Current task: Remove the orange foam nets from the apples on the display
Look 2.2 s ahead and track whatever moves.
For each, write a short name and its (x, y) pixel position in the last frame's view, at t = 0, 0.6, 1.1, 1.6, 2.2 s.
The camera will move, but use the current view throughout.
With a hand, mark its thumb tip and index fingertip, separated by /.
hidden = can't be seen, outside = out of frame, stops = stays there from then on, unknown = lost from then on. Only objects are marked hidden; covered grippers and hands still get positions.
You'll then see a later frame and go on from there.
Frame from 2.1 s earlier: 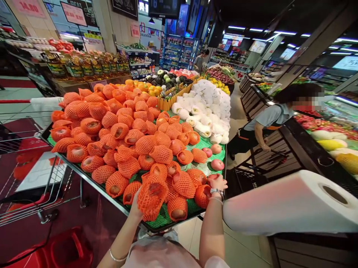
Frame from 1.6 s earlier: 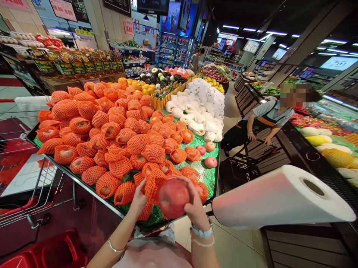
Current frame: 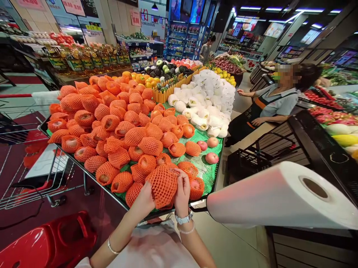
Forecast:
red apple: (164, 185) (156, 183) (175, 179) (170, 179) (159, 178)
orange foam net: (163, 185) (156, 183) (174, 179) (169, 182) (159, 178)
left hand: (161, 193)/(161, 184) (161, 187)/(151, 176) (144, 185)/(152, 186) (174, 202)/(159, 167) (165, 187)/(153, 173)
right hand: (180, 175)/(175, 176) (182, 177)/(180, 168) (173, 185)/(188, 168) (179, 196)/(183, 169) (167, 189)/(173, 195)

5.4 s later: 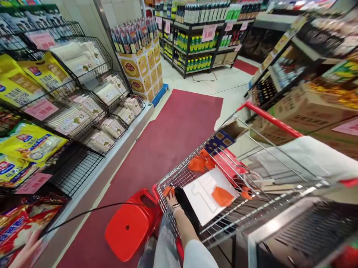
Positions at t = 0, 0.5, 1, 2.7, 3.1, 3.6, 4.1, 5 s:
bunch of orange foam nets: (168, 191) (170, 197) (172, 202) hidden hidden hidden hidden hidden

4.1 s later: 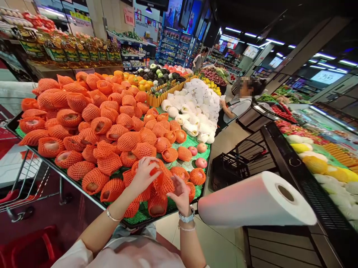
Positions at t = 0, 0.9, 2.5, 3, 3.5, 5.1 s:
bunch of orange foam nets: (159, 182) (145, 193) stops
red apple: (193, 151) (193, 151) (193, 138) (165, 170) (156, 172) (149, 169)
orange foam net: hidden (165, 181) (149, 163) (159, 172) (152, 172) (148, 168)
left hand: (160, 170)/(159, 172) (163, 177)/(165, 174) (142, 175)/(140, 178) (150, 182)/(152, 181) unknown
right hand: (166, 193)/(172, 176) (178, 173)/(180, 174) (199, 140)/(194, 136) (172, 169)/(169, 160) (164, 174)/(162, 163) (165, 168)/(158, 160)

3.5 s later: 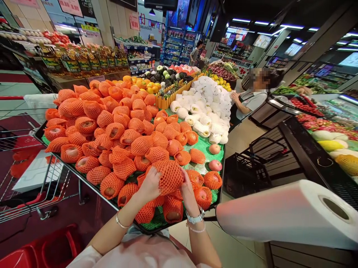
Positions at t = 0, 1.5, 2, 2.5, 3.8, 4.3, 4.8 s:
red apple: (171, 176) (166, 173) (165, 174) (173, 175) (160, 187) (163, 178) (166, 170)
orange foam net: (168, 177) (165, 173) (165, 174) (173, 175) (159, 190) (163, 179) (166, 170)
right hand: (181, 180)/(178, 167) (182, 174)/(173, 165) (185, 173)/(184, 170) (182, 182)/(180, 168) (163, 186)/(163, 168) (157, 194)/(171, 166) (156, 183)/(172, 161)

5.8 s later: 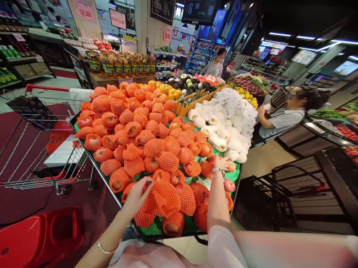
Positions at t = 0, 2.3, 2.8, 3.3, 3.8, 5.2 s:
red apple: (229, 185) hidden (233, 183) (189, 193) (185, 198) (168, 189)
orange foam net: hidden hidden hidden (161, 197) (170, 198) (166, 190)

